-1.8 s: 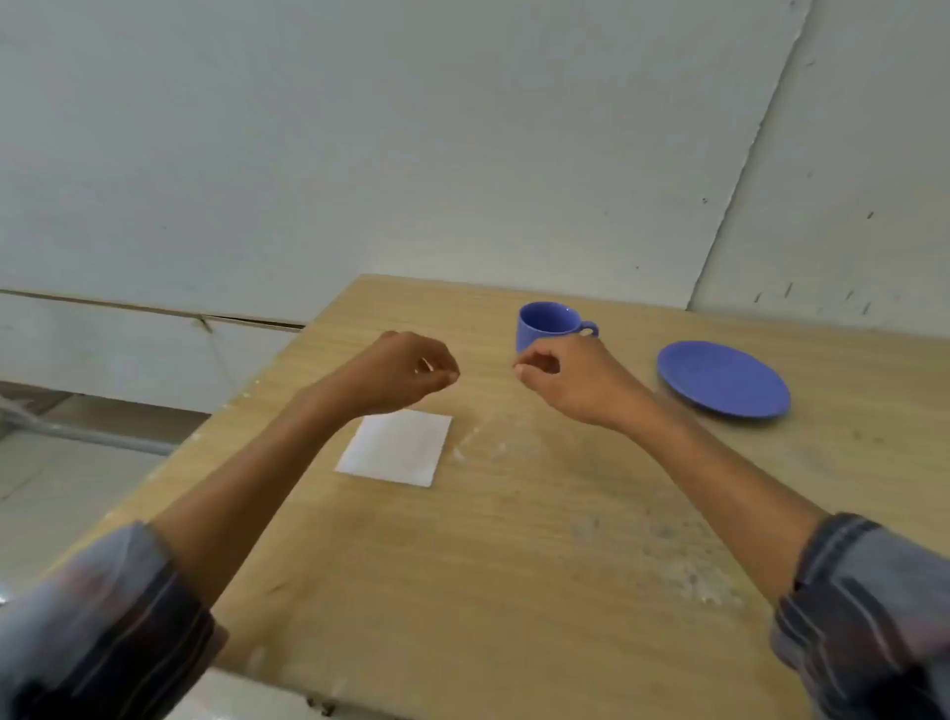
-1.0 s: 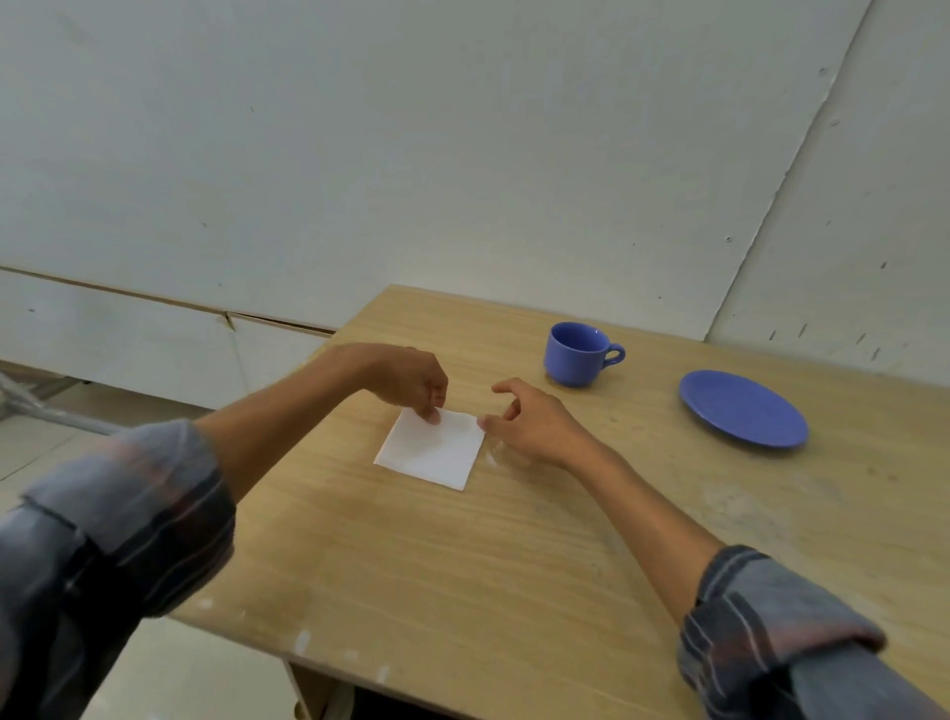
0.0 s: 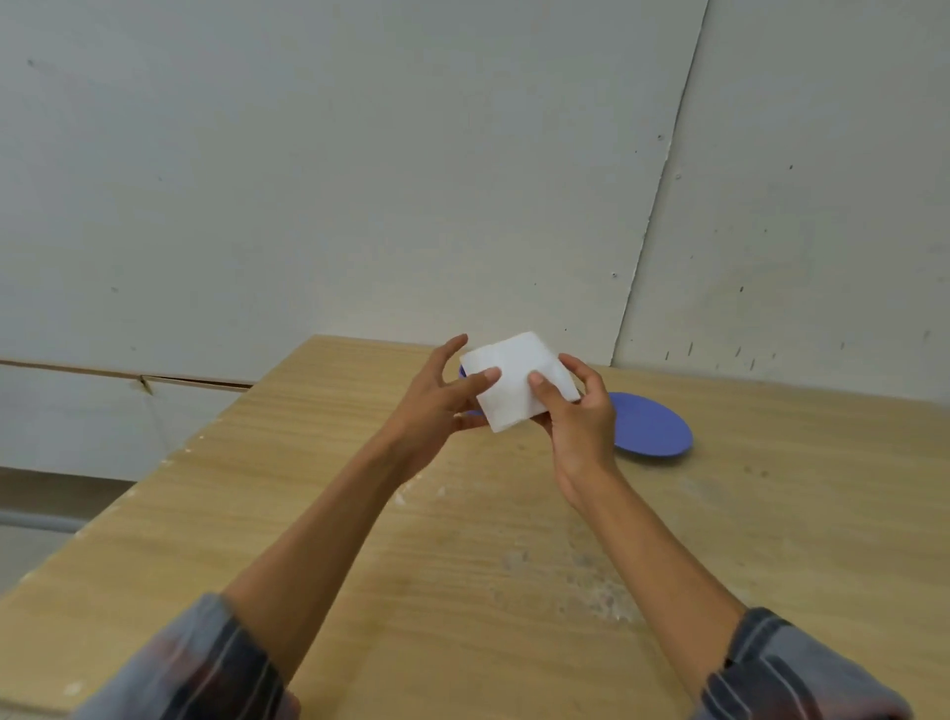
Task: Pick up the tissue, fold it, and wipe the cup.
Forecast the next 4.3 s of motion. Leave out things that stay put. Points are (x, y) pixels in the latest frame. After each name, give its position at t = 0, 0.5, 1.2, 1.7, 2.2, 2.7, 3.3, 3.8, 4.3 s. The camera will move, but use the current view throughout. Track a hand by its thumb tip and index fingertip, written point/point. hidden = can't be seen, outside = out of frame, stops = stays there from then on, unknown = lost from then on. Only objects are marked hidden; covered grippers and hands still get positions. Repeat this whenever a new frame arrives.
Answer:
white tissue: (517, 380) (514, 390) (507, 394) (502, 399) (524, 373) (534, 384) (545, 366) (534, 367) (522, 373)
left hand: (497, 375)/(470, 338) (492, 367)/(505, 356) (490, 360)/(496, 362) (515, 362)/(523, 364) (510, 351)/(499, 318) (528, 370)/(536, 358) (509, 342)/(511, 336) (462, 358)/(463, 352) (494, 397)/(467, 345)
right hand: (533, 373)/(559, 354) (549, 375)/(543, 368) (543, 384)/(545, 385) (517, 394)/(516, 370) (539, 374)/(540, 359) (551, 372)/(554, 365) (556, 370)/(557, 351) (533, 381)/(535, 367) (523, 384)/(521, 378)

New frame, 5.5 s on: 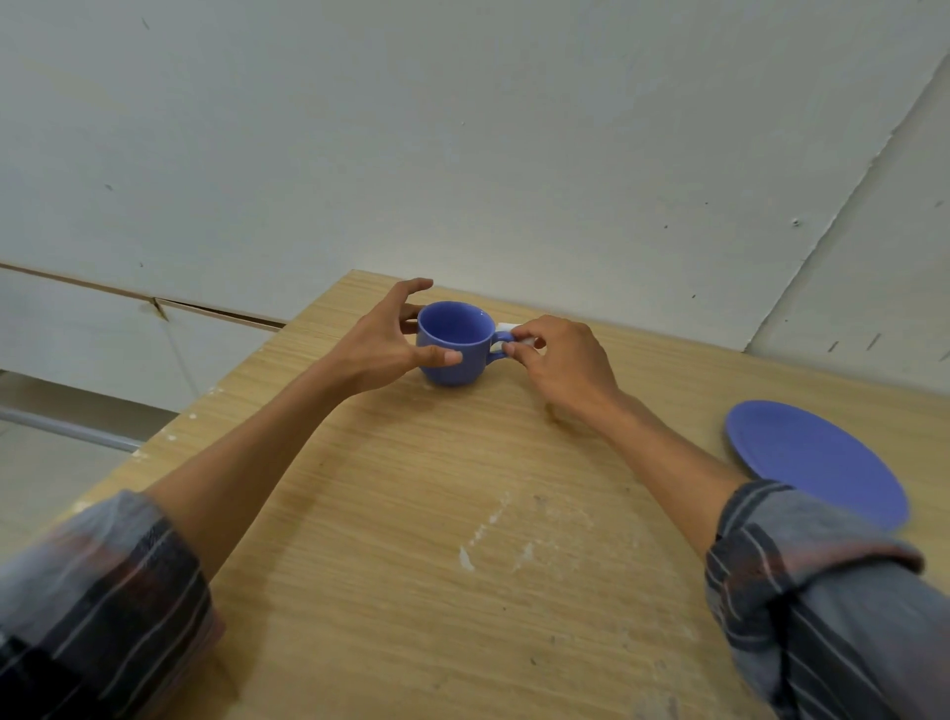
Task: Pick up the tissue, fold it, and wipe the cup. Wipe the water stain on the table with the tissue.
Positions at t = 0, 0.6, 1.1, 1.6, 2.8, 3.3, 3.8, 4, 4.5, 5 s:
white tissue: (506, 336) (574, 323) (659, 357) (656, 418) (581, 390) (578, 421) (543, 407) (585, 386) (574, 383) (572, 381)
left hand: (461, 357)/(433, 283) (526, 308)/(524, 279) (670, 322)/(669, 324) (559, 416)/(561, 394) (539, 426)/(527, 402) (538, 427)/(525, 402) (536, 426)/(504, 402) stops
right hand: (507, 340)/(503, 338) (583, 335)/(585, 290) (682, 349)/(671, 343) (673, 409)/(665, 403) (591, 400)/(579, 398) (595, 435)/(580, 436) (559, 425)/(540, 424) (603, 402)/(582, 402) (597, 399)/(573, 398) (598, 393)/(570, 392)

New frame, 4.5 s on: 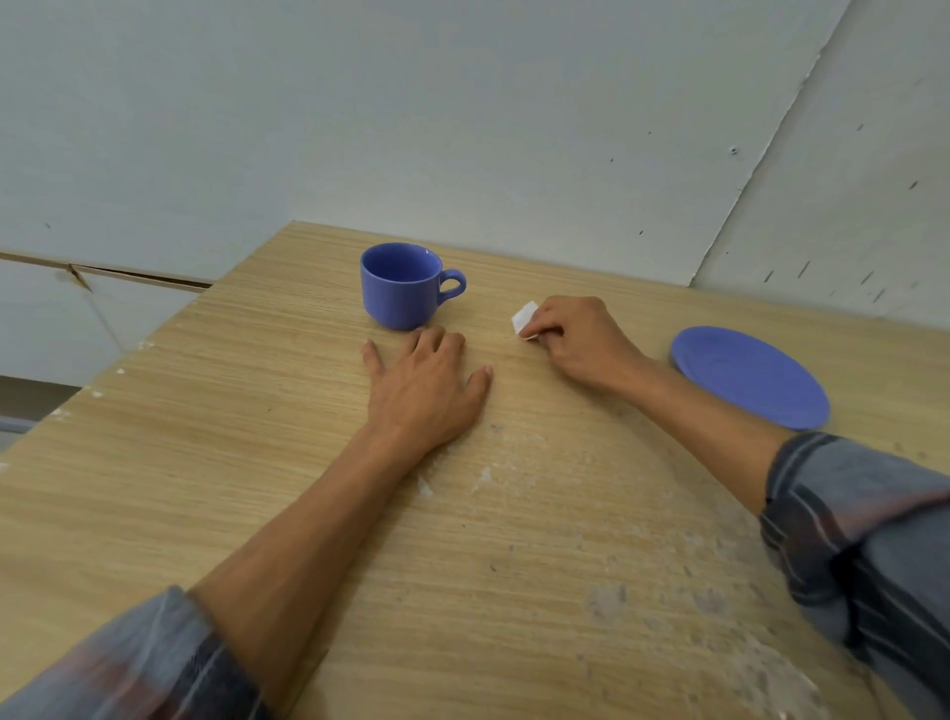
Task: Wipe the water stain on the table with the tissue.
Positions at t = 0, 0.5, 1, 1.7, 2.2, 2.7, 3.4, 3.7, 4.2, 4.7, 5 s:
white tissue: (527, 319) (525, 317) (488, 310) (528, 338) (531, 330) (482, 356) (527, 385) (547, 334) (490, 339) (570, 331) (482, 344)
left hand: (488, 360)/(459, 341) (488, 360)/(460, 340) (486, 360)/(459, 342) (488, 360)/(460, 340) (485, 360)/(460, 342) (499, 391)/(461, 337) (514, 396)/(485, 343) (518, 398)/(489, 346) (520, 397)/(475, 343) (521, 399)/(471, 340) (522, 404)/(463, 327)
right hand: (550, 333)/(526, 334) (550, 327)/(523, 329) (508, 316)/(483, 317) (535, 344)/(526, 337) (540, 333)/(530, 328) (493, 360)/(483, 358) (535, 394)/(524, 388) (551, 341)/(543, 334) (502, 346)/(494, 341) (578, 330)/(576, 331) (492, 349)/(484, 343)

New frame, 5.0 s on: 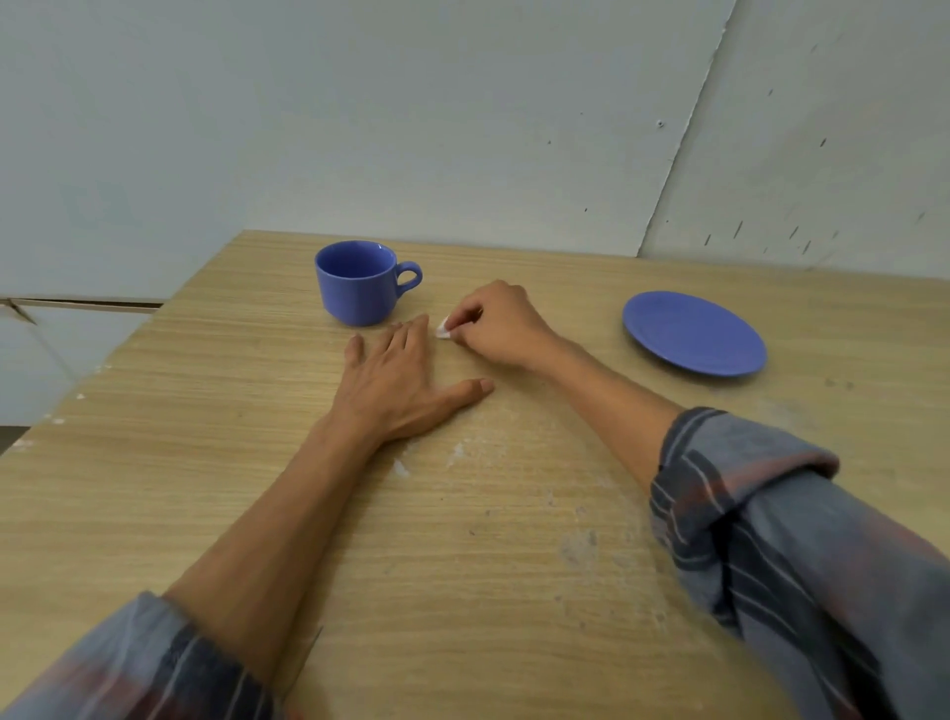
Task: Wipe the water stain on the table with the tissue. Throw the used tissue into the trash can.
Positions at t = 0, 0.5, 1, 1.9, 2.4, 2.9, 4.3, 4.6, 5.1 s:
white tissue: (444, 330) (460, 349) (503, 354) (452, 337) (445, 318) (459, 326) (591, 261) (663, 224) (728, 201)
left hand: (487, 381)/(424, 316) (490, 381)/(439, 333) (500, 383)/(452, 332) (488, 366)/(438, 321) (482, 371)/(423, 324) (483, 370)/(424, 335) (577, 253)/(579, 227) (660, 235)/(652, 221) (701, 197)/(704, 183)
right hand: (454, 334)/(446, 329) (476, 355)/(466, 349) (516, 360)/(503, 355) (467, 340)/(453, 335) (460, 315)/(449, 316) (477, 328)/(463, 328) (602, 257)/(594, 244) (687, 223)/(657, 205) (760, 191)/(735, 196)

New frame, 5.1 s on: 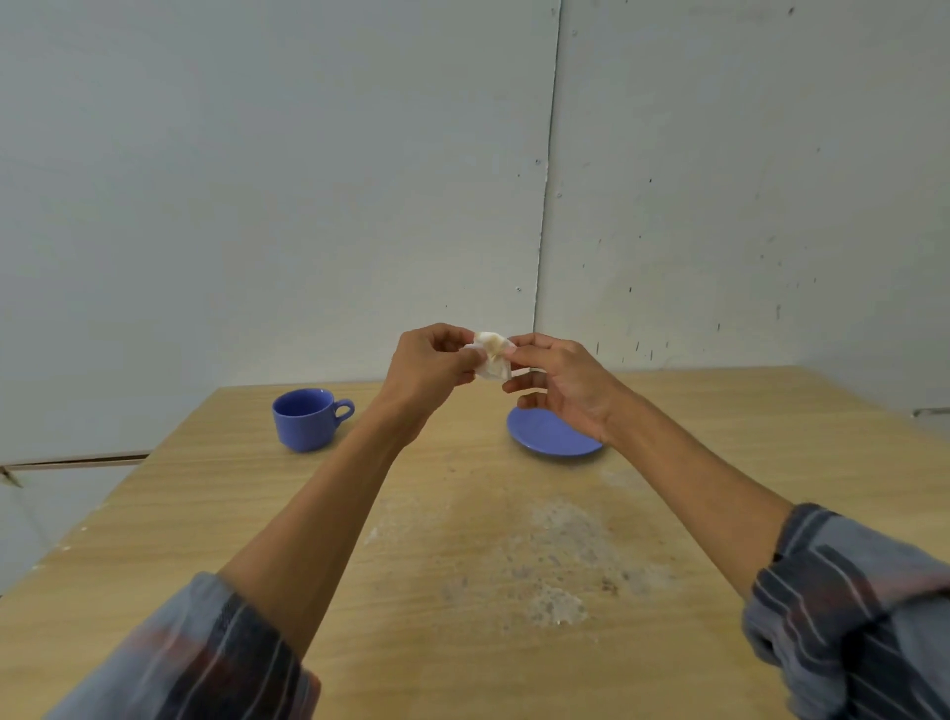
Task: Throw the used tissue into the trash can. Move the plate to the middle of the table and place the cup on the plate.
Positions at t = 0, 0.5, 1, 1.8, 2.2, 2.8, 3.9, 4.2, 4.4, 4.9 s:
white tissue: (493, 355) (543, 347) (751, 407) outside outside outside hidden hidden hidden hidden
left hand: (481, 353)/(481, 346) (542, 348)/(550, 336) (746, 410)/(748, 402) outside outside outside (795, 429)/(798, 435) (554, 413)/(557, 415) (523, 419)/(521, 413) (504, 428)/(495, 414)
right hand: (501, 351)/(495, 352) (553, 341)/(542, 345) (775, 397)/(751, 400) outside outside outside (819, 427)/(799, 423) (634, 423)/(626, 426) (614, 427)/(607, 434) (594, 432)/(588, 429)

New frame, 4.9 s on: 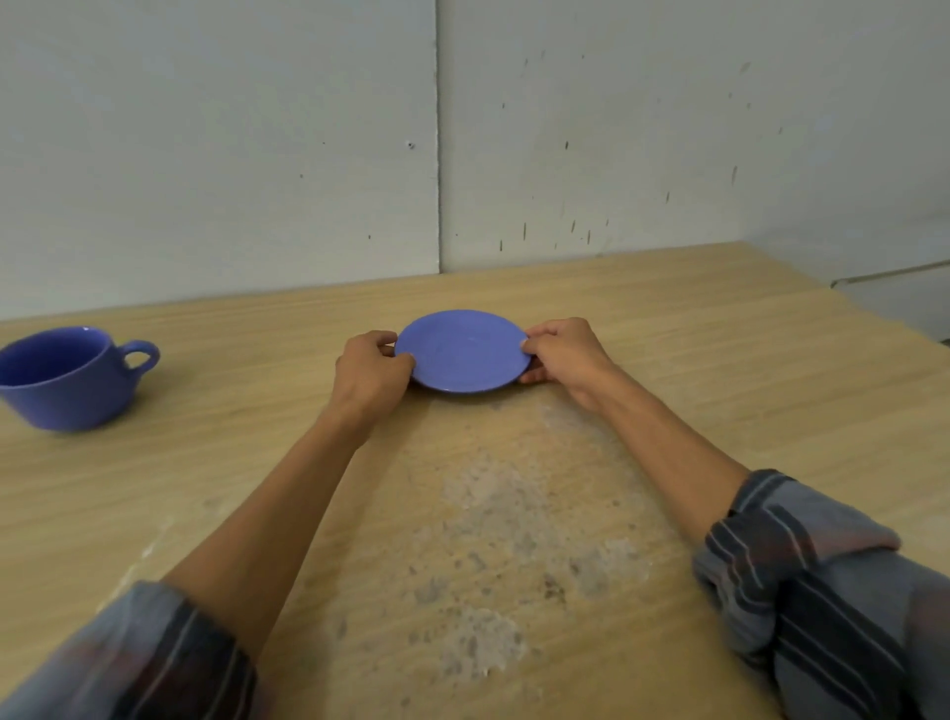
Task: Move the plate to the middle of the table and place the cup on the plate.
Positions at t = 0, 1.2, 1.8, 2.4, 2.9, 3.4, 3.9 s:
blue cup: (64, 379) (64, 379) (76, 375) (116, 351) (260, 334) (280, 347) (284, 351)
blue plate: (465, 350) (292, 381) stops
left hand: (405, 357)/(392, 336) (166, 390)/(181, 376) (81, 409)/outside (110, 366)/(60, 316) (264, 351)/(223, 300) (281, 364)/(246, 318) (288, 370)/(247, 321)
right hand: (526, 349)/(517, 347) (353, 339)/(346, 342) (133, 358)/(136, 339) (187, 333)/(175, 333) (321, 320)/(313, 316) (337, 338)/(327, 331) (341, 342)/(332, 335)

